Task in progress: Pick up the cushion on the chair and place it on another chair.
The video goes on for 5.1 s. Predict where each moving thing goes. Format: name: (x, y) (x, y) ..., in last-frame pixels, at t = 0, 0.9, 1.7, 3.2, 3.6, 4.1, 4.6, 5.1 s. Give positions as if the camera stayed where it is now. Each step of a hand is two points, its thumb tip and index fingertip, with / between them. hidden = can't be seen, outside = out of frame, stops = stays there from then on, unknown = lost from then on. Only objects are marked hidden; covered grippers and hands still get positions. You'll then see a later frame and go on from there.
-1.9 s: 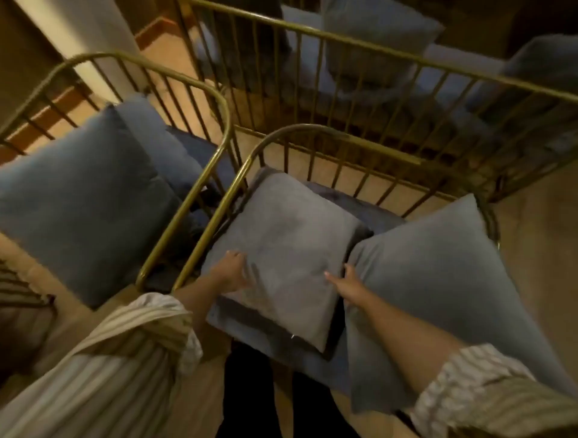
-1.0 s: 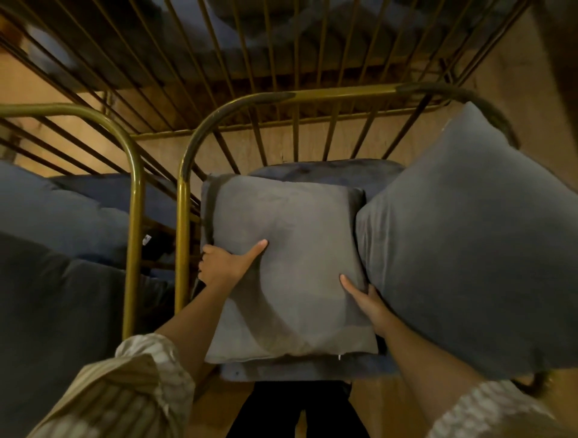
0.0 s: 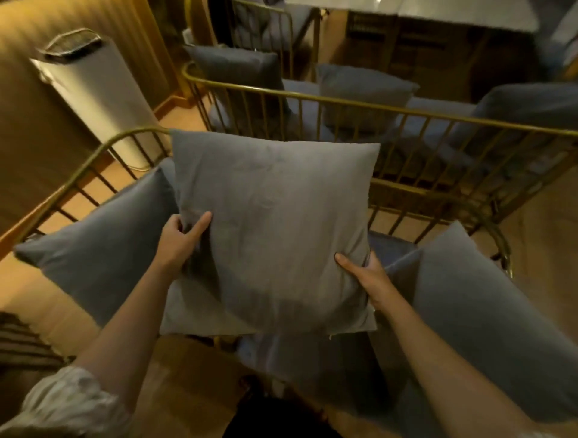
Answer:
grey square cushion: (273, 237) (110, 208) (104, 200) stops
grey square cushion: (483, 325) (483, 325) (483, 325) (449, 332) (442, 326) (371, 295) (352, 315) (351, 321)
left hand: (210, 214)/(197, 218) (52, 195)/(13, 185) (192, 200)/(192, 175) (418, 254)/(408, 252) (406, 246)/(392, 254) (330, 245)/(310, 246) (313, 289)/(295, 285) (310, 305)/(288, 287)
right hand: (332, 253)/(353, 240) (129, 187)/(166, 165) (247, 208)/(271, 199) (481, 382)/(527, 390) (489, 376)/(533, 389) (430, 312)/(457, 304) (402, 308)/(423, 303) (393, 307)/(421, 302)

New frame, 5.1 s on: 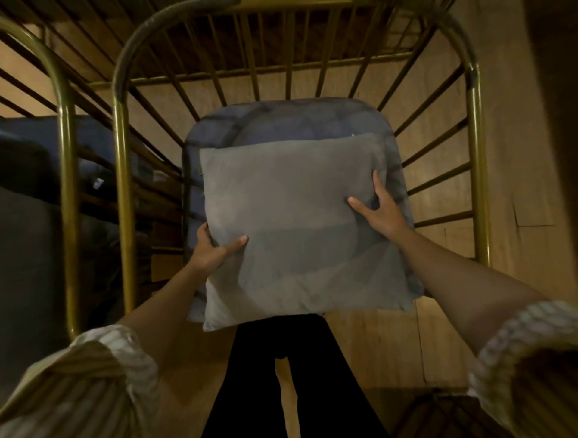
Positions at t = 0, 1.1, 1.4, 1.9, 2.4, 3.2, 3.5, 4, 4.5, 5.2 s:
grey square cushion: outside outside outside outside outside outside outside (305, 59) (301, 60) (281, 69)
grey square cushion: (303, 230) (292, 217) stops
left hand: (245, 235)/(209, 223) outside outside outside outside outside outside outside/(195, 17) outside/(187, 44) outside
right hand: (348, 196)/(376, 172) (126, 216)/(127, 165) outside outside outside outside outside outside outside/(416, 6) outside/(13, 138)

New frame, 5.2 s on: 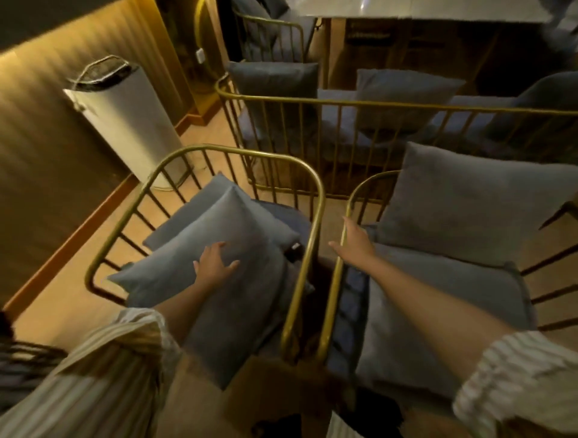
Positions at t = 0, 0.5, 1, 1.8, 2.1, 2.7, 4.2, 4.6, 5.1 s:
plump grey cushion with tag: (212, 280) (212, 280) (220, 279) (193, 241) (222, 233) (389, 287) (438, 302) stops
flat grey cushion with tag: (199, 208) (199, 208) (199, 208) (199, 208) (199, 208) (199, 208) (199, 208) (237, 256) (241, 263)
left hand: (238, 262)/(224, 245) (151, 318)/(135, 315) (159, 303)/(160, 311) (87, 253)/(106, 264) (108, 216)/(134, 227) (352, 249)/(325, 214) (192, 255)/(188, 239) (163, 233)/(159, 223) (191, 211)/(183, 208)
right hand: (328, 243)/(344, 217) (250, 276)/(268, 267) (242, 235)/(263, 242) (220, 189)/(232, 195) (259, 189)/(270, 189) (487, 272)/(498, 265) (265, 248)/(281, 240) (232, 259)/(252, 258) (247, 243)/(263, 265)

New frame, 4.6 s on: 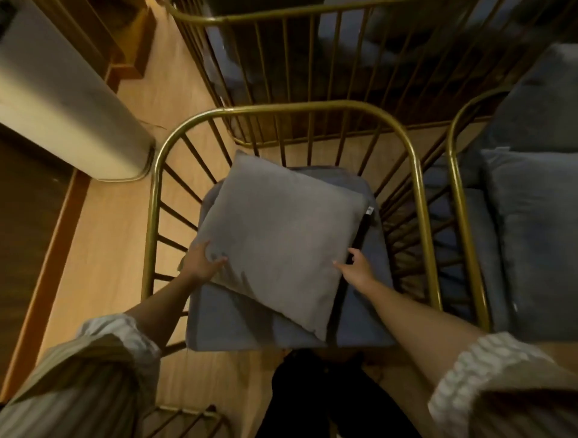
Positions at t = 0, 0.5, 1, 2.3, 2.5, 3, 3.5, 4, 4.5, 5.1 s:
plump grey cushion with tag: (542, 239) (542, 239) (542, 239) (542, 239) (542, 239) (542, 239) (563, 253) (567, 228) (394, 205) (294, 188)
flat grey cushion with tag: (278, 239) (283, 244) (286, 256) (268, 234) stops
left hand: (229, 259)/(207, 244) (238, 212)/(215, 209) (240, 239)/(219, 247) (319, 207)/(304, 194) (403, 204)/(391, 193) (565, 226)/(534, 215) outside/(508, 198) (577, 146)/(506, 159) (330, 142)/(316, 172) (205, 151)/(203, 155)
right hand: (333, 262)/(348, 251) (330, 233)/(343, 249) (336, 246)/(344, 245) (411, 223)/(428, 220) (487, 233)/(509, 227) outside outside outside outside/(518, 129) (382, 162)/(377, 170)

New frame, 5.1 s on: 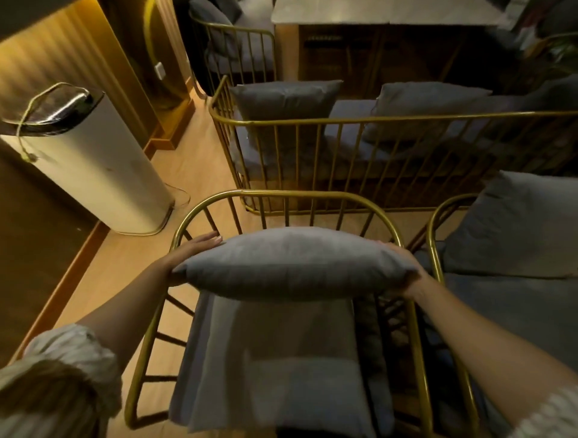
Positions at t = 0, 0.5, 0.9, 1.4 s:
plump grey cushion with tag: (294, 264) (286, 224) (276, 212) (276, 212)
left hand: (226, 234)/(222, 233) (235, 195)/(220, 188) (238, 164)/(206, 160) (252, 185)/(215, 163)
right hand: (366, 252)/(363, 256) (349, 199)/(373, 195) (325, 179)/(358, 162) (314, 202)/(336, 169)

